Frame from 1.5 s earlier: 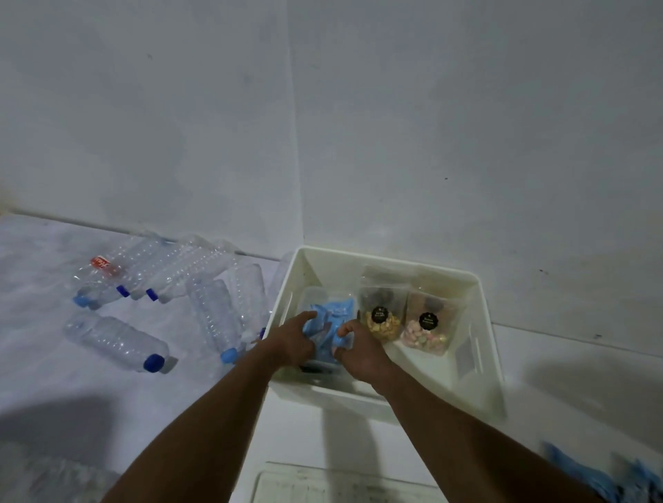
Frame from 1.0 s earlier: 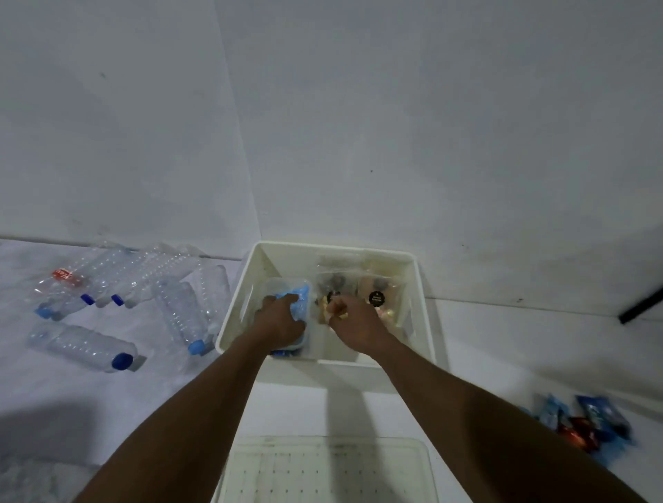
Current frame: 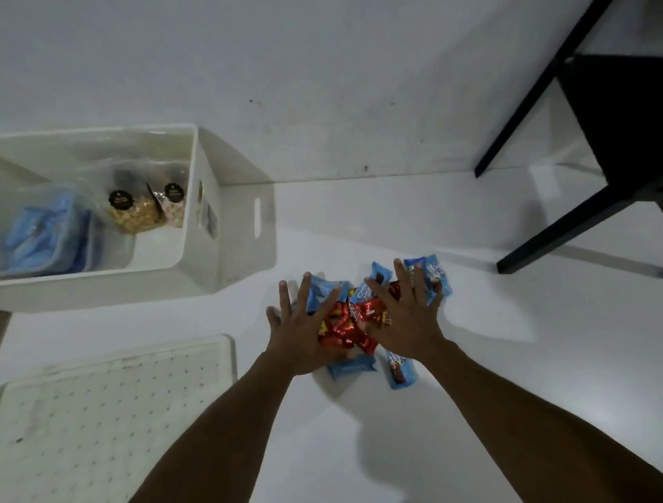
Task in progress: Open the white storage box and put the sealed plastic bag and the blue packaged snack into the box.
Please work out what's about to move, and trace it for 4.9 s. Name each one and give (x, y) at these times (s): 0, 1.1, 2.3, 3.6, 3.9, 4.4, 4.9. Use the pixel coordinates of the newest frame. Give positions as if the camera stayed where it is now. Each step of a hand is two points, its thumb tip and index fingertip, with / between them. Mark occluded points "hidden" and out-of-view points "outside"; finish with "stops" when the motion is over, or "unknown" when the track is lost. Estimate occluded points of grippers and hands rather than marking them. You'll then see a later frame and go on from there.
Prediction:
handful of mostly blue snack packets: (327, 298) (286, 254) (97, 234) hidden hidden hidden hidden
handful of blue and red snack packets: (375, 298) (361, 248) (119, 227) hidden hidden hidden hidden
bunch of blue wafer packets: (427, 275) (427, 275) (427, 275) (427, 275) (409, 289) (408, 309) (396, 299)
left hand: (352, 352)/(335, 287) (281, 279)/(291, 259) (102, 228)/(115, 211) (388, 381)/(372, 311) (395, 366)/(379, 310) (372, 351)/(360, 334) (349, 360)/(346, 339)
right hand: (363, 324)/(370, 280) (376, 267)/(361, 246) (126, 220)/(127, 210) (407, 357)/(418, 318) (397, 311)/(401, 285) (402, 339)/(405, 314) (404, 320)/(404, 319)

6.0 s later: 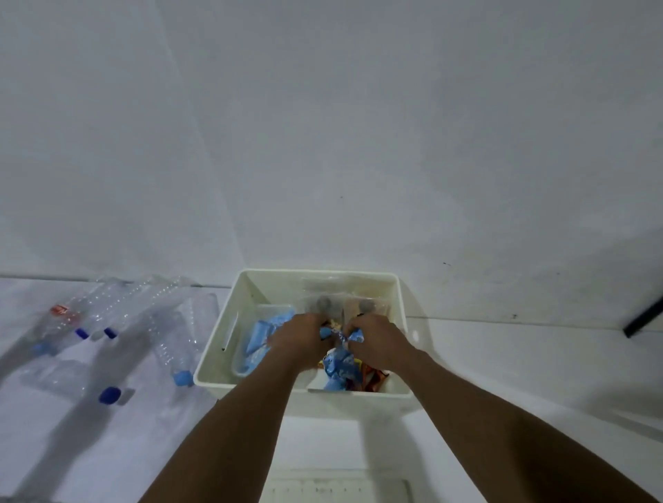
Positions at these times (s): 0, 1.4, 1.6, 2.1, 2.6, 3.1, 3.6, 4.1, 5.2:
white perforated box lid: (337, 490) (337, 490) (337, 490) outside (342, 500) (336, 391) (321, 338) (315, 331) (285, 359)
left hand: (334, 338)/(330, 329) outside outside outside outside outside/(213, 435) (266, 373)/(232, 337) (270, 347)/(239, 313) (365, 395)/(370, 334)
right hand: (348, 345)/(344, 337) outside outside outside outside (415, 486)/(436, 450) (378, 358)/(393, 341) (371, 338)/(386, 319) (432, 397)/(425, 352)

